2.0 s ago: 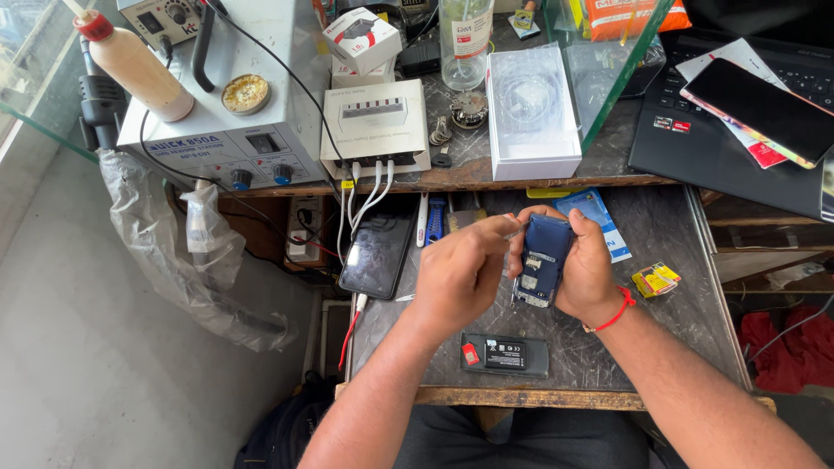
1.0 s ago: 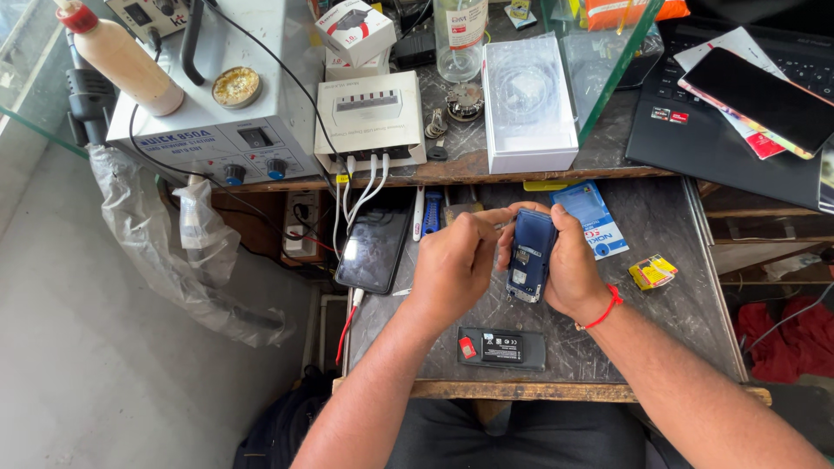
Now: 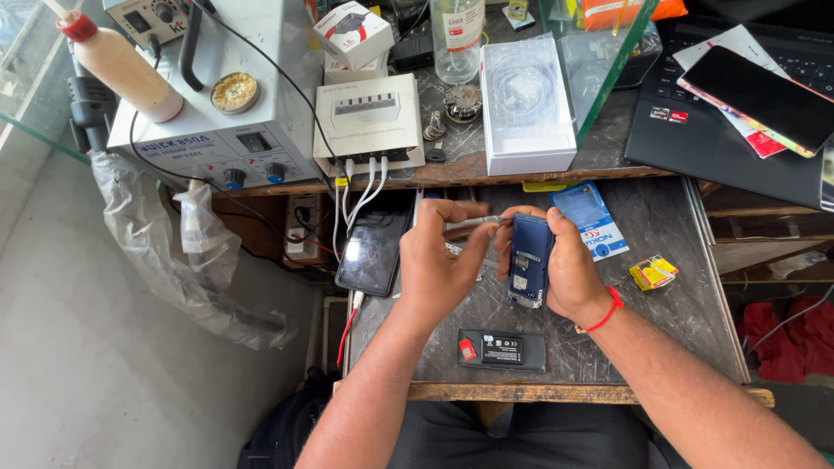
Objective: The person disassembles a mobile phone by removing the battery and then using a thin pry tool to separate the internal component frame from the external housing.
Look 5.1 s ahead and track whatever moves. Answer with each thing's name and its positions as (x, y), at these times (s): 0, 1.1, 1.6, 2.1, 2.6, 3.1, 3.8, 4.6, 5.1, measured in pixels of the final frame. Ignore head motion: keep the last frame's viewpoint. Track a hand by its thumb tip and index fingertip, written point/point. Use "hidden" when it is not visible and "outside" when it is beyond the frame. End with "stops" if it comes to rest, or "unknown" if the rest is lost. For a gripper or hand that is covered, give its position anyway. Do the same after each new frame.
blue mobile phone body: (528, 261) (536, 256) (519, 301) (521, 311) (546, 265) (552, 254) (552, 249) (552, 248) (527, 286)
silver precision screwdriver: (472, 224) (458, 225) (455, 255) (435, 246) (443, 242) (460, 243) (461, 234) (484, 311) (480, 312)
left hand: (485, 221)/(460, 217) (475, 216)/(446, 199) (469, 261)/(465, 240) (445, 233)/(433, 224) (463, 239)/(451, 230) (486, 247)/(473, 236) (480, 234)/(471, 222) (488, 335)/(494, 317) (484, 335)/(490, 317)
right hand: (555, 207)/(506, 219) (561, 199)/(510, 218) (507, 238)/(473, 291) (501, 250)/(474, 308) (568, 196)/(514, 235) (584, 188)/(528, 220) (590, 186)/(533, 214) (587, 187)/(528, 215) (525, 223)/(484, 267)

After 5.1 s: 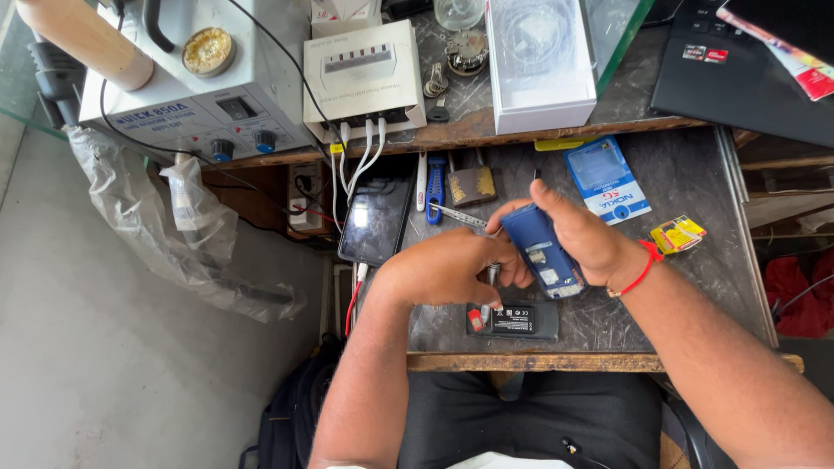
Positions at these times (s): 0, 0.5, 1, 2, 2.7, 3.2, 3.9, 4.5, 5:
blue mobile phone body: (542, 251) (556, 226) (534, 276) (536, 281) (591, 201) (595, 197) stops
silver precision screwdriver: (491, 281) (492, 289) (470, 263) (436, 200) (502, 197) (537, 196) (527, 197) hidden hidden
left hand: (496, 305)/(502, 286) (500, 310)/(502, 297) (481, 277)/(479, 259) (456, 194)/(438, 187) (498, 211)/(511, 203) (508, 218)/(520, 216) (498, 223)/(504, 220) (509, 228)/(509, 220) (494, 285)/(499, 281)
right hand: (540, 182)/(494, 232) (574, 150)/(513, 194) (511, 216)/(483, 264) (507, 222)/(478, 276) (641, 123)/(564, 154) (647, 118)/(575, 150) (650, 120)/(573, 150) stops

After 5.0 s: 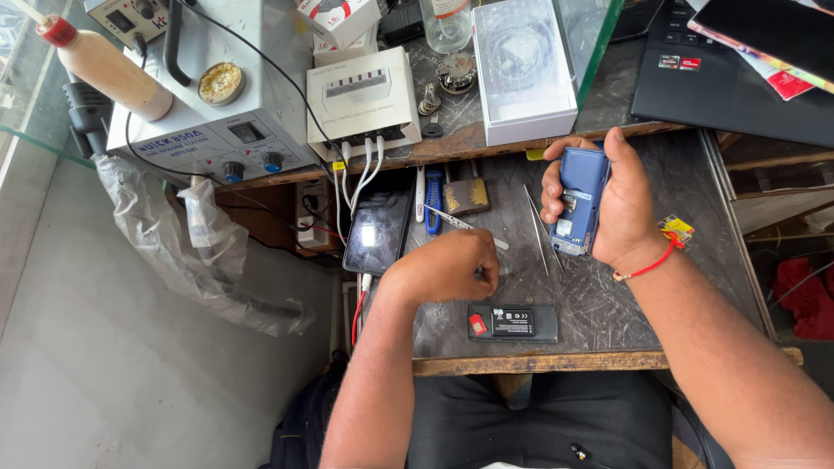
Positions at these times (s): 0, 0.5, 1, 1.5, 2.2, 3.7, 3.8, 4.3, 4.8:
blue mobile phone body: (579, 201) (566, 197) (572, 205) (570, 204) (565, 203) (542, 208) (543, 210) (532, 220) (527, 217)
silver precision screwdriver: hidden (503, 246) (516, 268) stops
left hand: (485, 290)/(489, 286) (507, 252)/(510, 243) (558, 254)/(558, 226) (556, 251)/(557, 226) (545, 253)/(552, 235) (532, 231)/(532, 215) (531, 230)/(532, 208) (526, 226)/(524, 166) (526, 226)/(525, 177)
right hand: (621, 126)/(555, 159) (594, 139)/(553, 134) (590, 144)/(577, 147) (591, 145)/(574, 147) (575, 158)/(573, 149) (560, 180)/(546, 162) (571, 177)/(540, 163) (574, 200)/(521, 164) (553, 238)/(519, 164)

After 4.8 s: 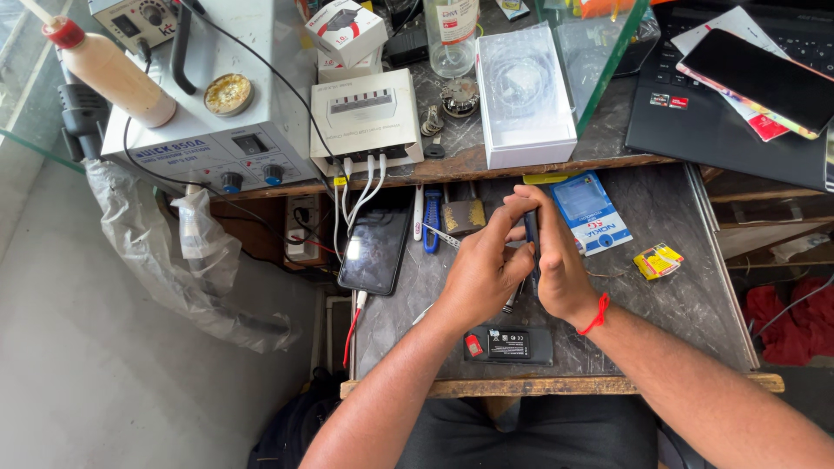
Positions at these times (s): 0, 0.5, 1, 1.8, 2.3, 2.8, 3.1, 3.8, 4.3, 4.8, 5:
blue mobile phone body: (532, 241) (493, 211) (491, 217) (488, 221) (481, 221) (480, 222) (484, 220) stops
left hand: (530, 249)/(529, 202) (478, 213)/(468, 170) (476, 213)/(472, 166) (479, 224)/(471, 172) (463, 211)/(462, 175) (448, 199)/(461, 179) (448, 207)/(463, 185) (506, 240)/(469, 157) (498, 242)/(470, 158) stops
right hand: (561, 263)/(522, 189) (504, 263)/(499, 194) (505, 263)/(495, 204) (504, 267)/(493, 208) (499, 259)/(488, 212) (504, 255)/(492, 213) (505, 262)/(491, 214) (514, 253)/(499, 201) (511, 255)/(498, 199) stops

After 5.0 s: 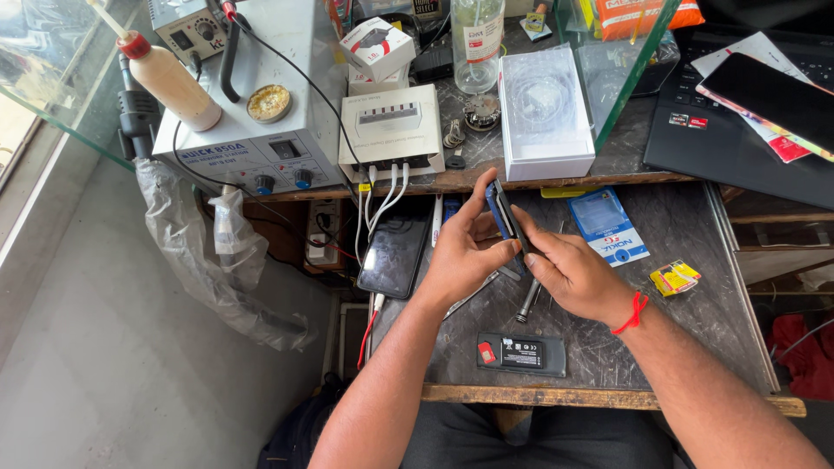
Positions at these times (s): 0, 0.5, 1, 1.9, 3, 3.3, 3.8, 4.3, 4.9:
blue mobile phone body: (502, 221) (500, 226) (500, 223) (485, 208) (499, 220) (531, 240) (537, 231) (539, 224) (546, 221)
black phone front housing with keypad: (513, 221) (526, 216) (542, 208) (572, 192) (563, 286) (571, 302) stops
left hand: (516, 248)/(491, 171) (511, 244)/(488, 169) (496, 235)/(487, 173) (481, 218)/(476, 182) (493, 230)/(493, 192) (515, 249)/(512, 191) (523, 240)/(517, 187) (518, 243)/(517, 230) (541, 272)/(542, 254)
right hand: (526, 260)/(515, 204) (548, 241)/(528, 201) (573, 220)/(540, 192) (596, 202)/(577, 181) (579, 275)/(573, 269) (578, 225)/(553, 218) (556, 230)/(534, 201) (566, 220)/(539, 195) (564, 222)/(542, 195)

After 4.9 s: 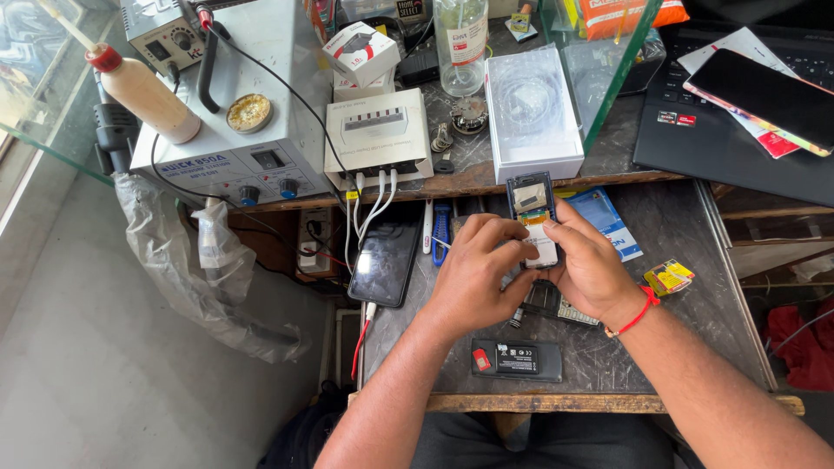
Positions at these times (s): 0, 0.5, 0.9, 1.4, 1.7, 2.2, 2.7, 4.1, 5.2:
blue mobile phone body: (533, 221) (561, 212) (575, 212) (553, 231) (547, 236) (543, 237) (542, 238) (540, 243) (536, 252)
perforated steel tweezers: (442, 244) (488, 269) (500, 261) (445, 219) (459, 227) (470, 235) (471, 239) (459, 229) (457, 232)
left hand: (529, 273)/(529, 255) (472, 280)/(468, 267) (478, 259)/(485, 255) (460, 214)/(453, 200) (469, 225)/(474, 215) (483, 232)/(483, 217) (484, 231)/(482, 219) (474, 225)/(474, 215) (476, 228)/(479, 216)
right hand: (551, 221)/(528, 195) (577, 204)/(552, 195) (585, 207)/(567, 185) (554, 224)/(537, 204) (547, 229)/(531, 207) (543, 232)/(529, 205) (542, 232)/(528, 205) (542, 236)/(527, 202) (541, 238)/(514, 228)

